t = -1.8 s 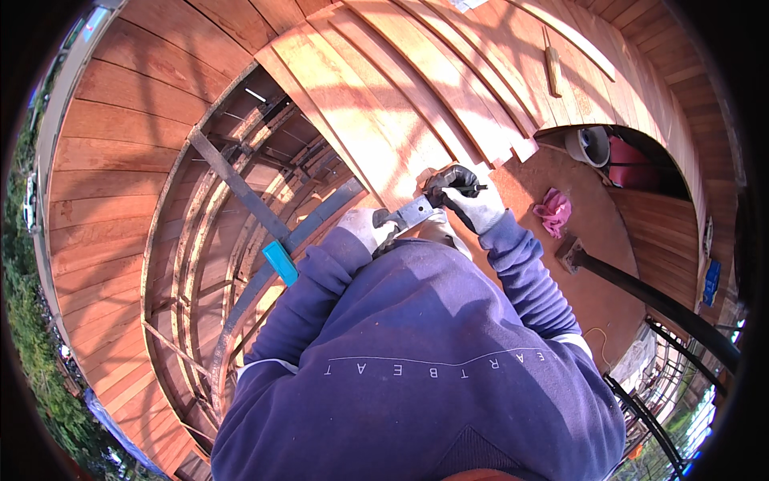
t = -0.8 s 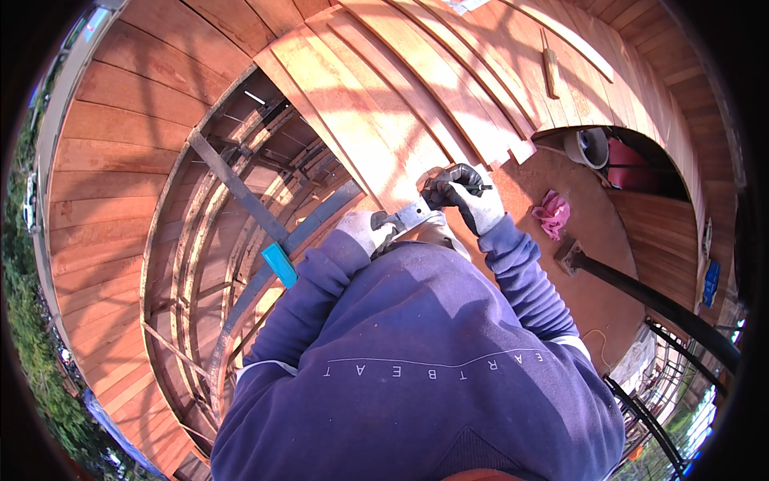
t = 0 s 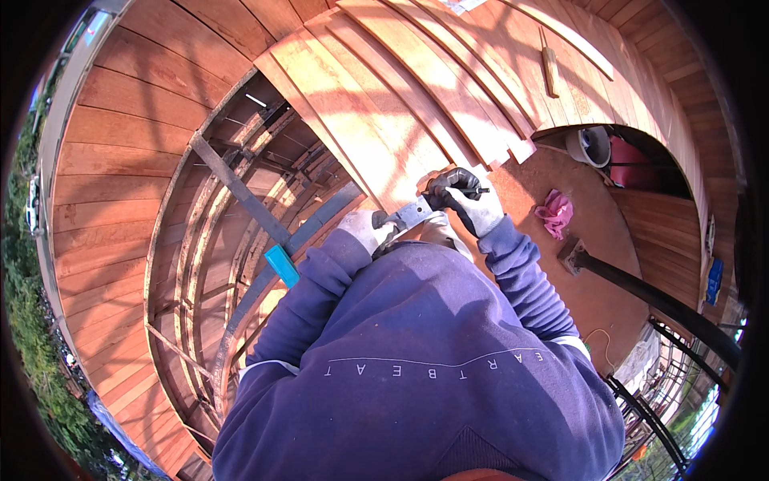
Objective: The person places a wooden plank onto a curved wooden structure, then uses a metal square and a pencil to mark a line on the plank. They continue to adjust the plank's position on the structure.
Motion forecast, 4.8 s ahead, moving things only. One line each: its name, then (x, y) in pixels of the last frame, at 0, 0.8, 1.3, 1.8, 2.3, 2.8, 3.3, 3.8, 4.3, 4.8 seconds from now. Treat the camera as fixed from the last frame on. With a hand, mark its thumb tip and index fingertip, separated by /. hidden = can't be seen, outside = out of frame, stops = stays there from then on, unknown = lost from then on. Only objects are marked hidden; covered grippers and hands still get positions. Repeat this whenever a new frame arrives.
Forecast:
metal square with teal handle: (406, 218) (407, 217) (407, 218) (407, 216) (407, 218) (406, 221) (384, 230) stops
dark green pencil: (463, 191) (458, 186) (457, 187) (455, 187) (454, 185) (462, 189) (456, 216) (452, 224) (440, 222) (429, 218)
left hand: (390, 225)/(384, 229) (391, 226)/(385, 228) (390, 226)/(386, 229) (391, 225)/(386, 226) (390, 227)/(385, 227) (392, 229)/(390, 228) (367, 241)/(372, 234) (362, 241)/(367, 233) stops
right hand: (442, 192)/(438, 189) (435, 192)/(431, 191) (435, 194)/(430, 192) (433, 195)/(428, 193) (433, 195)/(429, 195) (440, 192)/(435, 193) (435, 215)/(430, 211) (430, 226)/(427, 220) (418, 228)/(414, 215) (413, 225)/(409, 214)

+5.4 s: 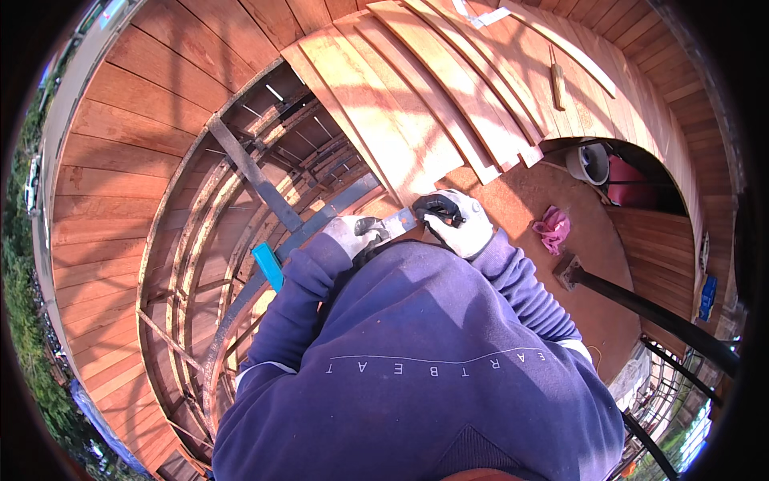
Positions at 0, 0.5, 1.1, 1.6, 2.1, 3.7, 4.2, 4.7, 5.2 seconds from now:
metal square with teal handle: (394, 225) (394, 225) (393, 225) (388, 222) (301, 175) (502, 76) stops
dark green pencil: (440, 210) (439, 210) (438, 209) (478, 206) (456, 225) (484, 114) (423, 148) (466, 180) (448, 197)
wide wooden plank: (375, 106) (375, 106) (375, 106) (375, 106) (375, 106) (395, 80) (369, 99) (366, 111) (362, 120)
left hand: (370, 234)/(374, 228) (371, 235)/(376, 229) (373, 235)/(377, 228) (368, 231)/(374, 228) (243, 124)/(273, 97) (373, 88)/(359, 95) (342, 98)/(334, 107) (318, 35)/(306, 29) (312, 36)/(301, 33)
right hand: (426, 219)/(421, 209) (426, 218)/(422, 207) (425, 219)/(421, 205) (456, 201)/(448, 192) (428, 239)/(427, 206) (451, 173)/(475, 109) (400, 195)/(415, 143) (416, 219)/(456, 173) (408, 232)/(439, 196)

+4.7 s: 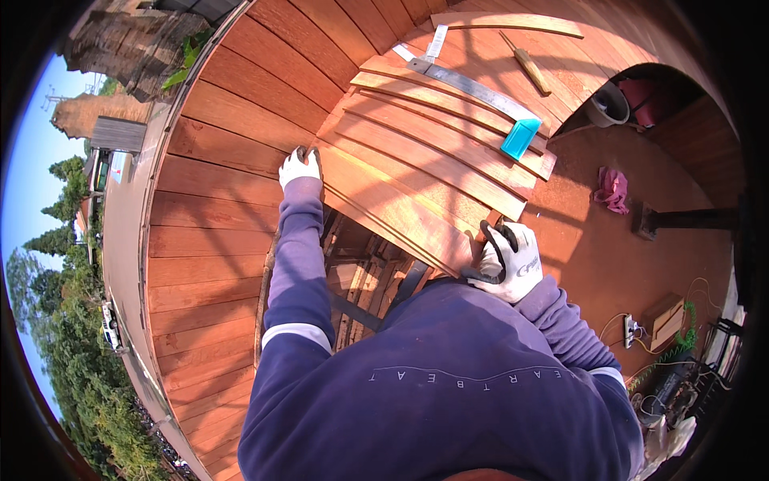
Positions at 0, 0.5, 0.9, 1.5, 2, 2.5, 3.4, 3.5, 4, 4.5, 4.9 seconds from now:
dark green pencil: (497, 225) (493, 244) (492, 250) (487, 251) (488, 250) (487, 247) stops
left hand: (312, 150)/(300, 148) (308, 152)/(299, 152) (302, 155)/(297, 156) (297, 156)/(296, 159) (298, 157)/(302, 160) (296, 157)/(299, 159) (294, 155)/(297, 159) (294, 155)/(298, 159) (296, 157)/(299, 158) (297, 158)/(296, 154) (302, 153)/(291, 151)
right hand: (471, 280)/(486, 225) (471, 291)/(483, 247) (472, 291)/(478, 263) (469, 289)/(478, 259) stops

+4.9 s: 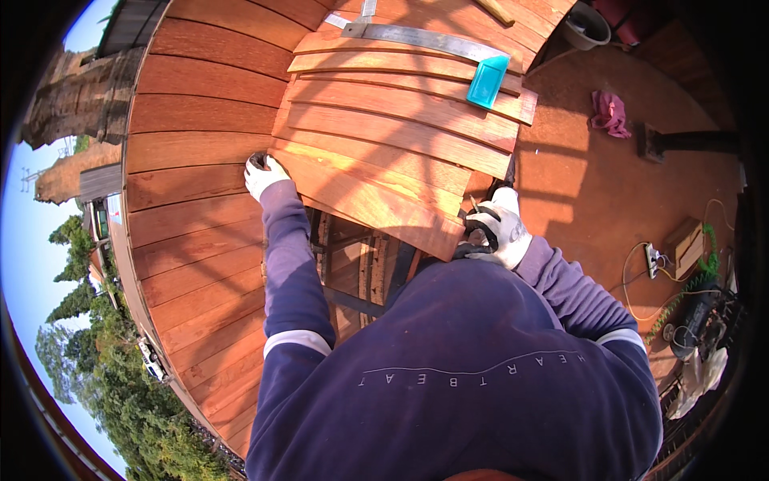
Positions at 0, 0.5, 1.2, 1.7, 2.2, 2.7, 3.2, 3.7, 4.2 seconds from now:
dark green pencil: (475, 206) (471, 205) (411, 143) (276, 131) hidden hidden hidden (275, 131) (293, 136)
left hand: (266, 156)/(255, 157) (290, 163)/(270, 158) (379, 220)/(323, 174) (382, 224)/(329, 175) unknown
right hand: (466, 256)/(469, 220) (466, 255)/(470, 222) (400, 131)/(378, 114) (270, 138)/(279, 131) (264, 141)/(274, 141) (268, 137)/(274, 136) (267, 140)/(272, 136) (274, 142)/(282, 138) (294, 150)/(304, 149)

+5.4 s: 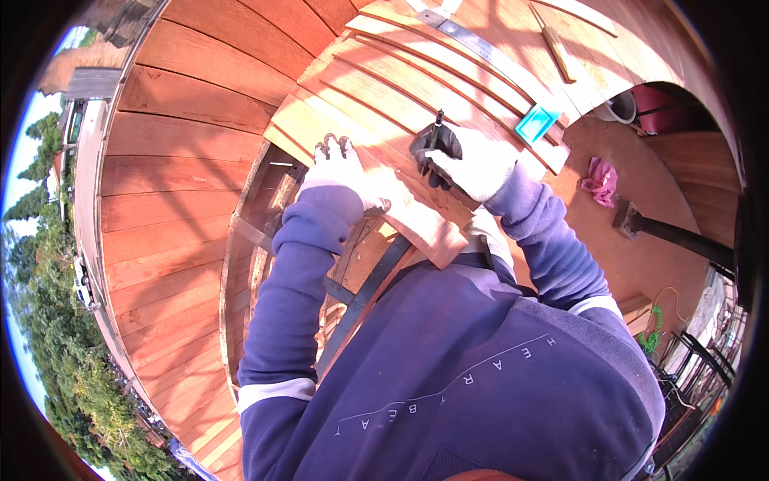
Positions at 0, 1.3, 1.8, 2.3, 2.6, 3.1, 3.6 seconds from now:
dark green pencil: (433, 142) hidden (421, 154) (413, 165) (421, 173) (452, 206) (484, 246)
wide wooden plank: (364, 176) (378, 166) (374, 174) (372, 175) (372, 174) hidden hidden
right hand: (435, 158)/(432, 161) (486, 185)/(484, 176) (406, 162)/(403, 154) (406, 170)/(399, 163) (412, 180)/(404, 172) (442, 212)/(433, 203) (480, 250)/(475, 242)

